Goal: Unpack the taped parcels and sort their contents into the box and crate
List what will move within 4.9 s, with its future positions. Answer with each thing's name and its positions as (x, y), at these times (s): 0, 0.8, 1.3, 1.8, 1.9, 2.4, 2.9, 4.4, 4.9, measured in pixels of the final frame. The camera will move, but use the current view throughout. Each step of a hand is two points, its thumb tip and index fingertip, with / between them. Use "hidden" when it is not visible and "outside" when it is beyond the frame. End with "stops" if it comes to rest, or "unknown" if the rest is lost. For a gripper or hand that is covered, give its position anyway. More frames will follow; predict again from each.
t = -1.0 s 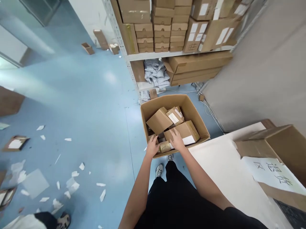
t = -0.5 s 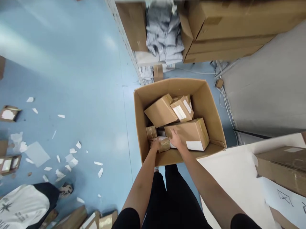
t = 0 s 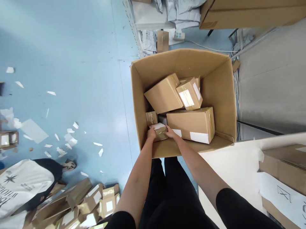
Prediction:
small taped cardboard parcel with white label: (160, 132) (176, 146) (256, 214) (240, 211) (245, 216) (253, 222) (245, 208) (244, 210) (240, 205)
black and yellow utility knife: hidden hidden (224, 223) (224, 223) (224, 223) (224, 223) (225, 223) outside (244, 224)
right hand: (164, 133)/(164, 125) (186, 156)/(190, 143) (242, 225)/(256, 223) (221, 217)/(232, 212) (225, 218)/(235, 213) (230, 225)/(242, 221) (225, 226)/(224, 225) outside (237, 217)/(247, 225)

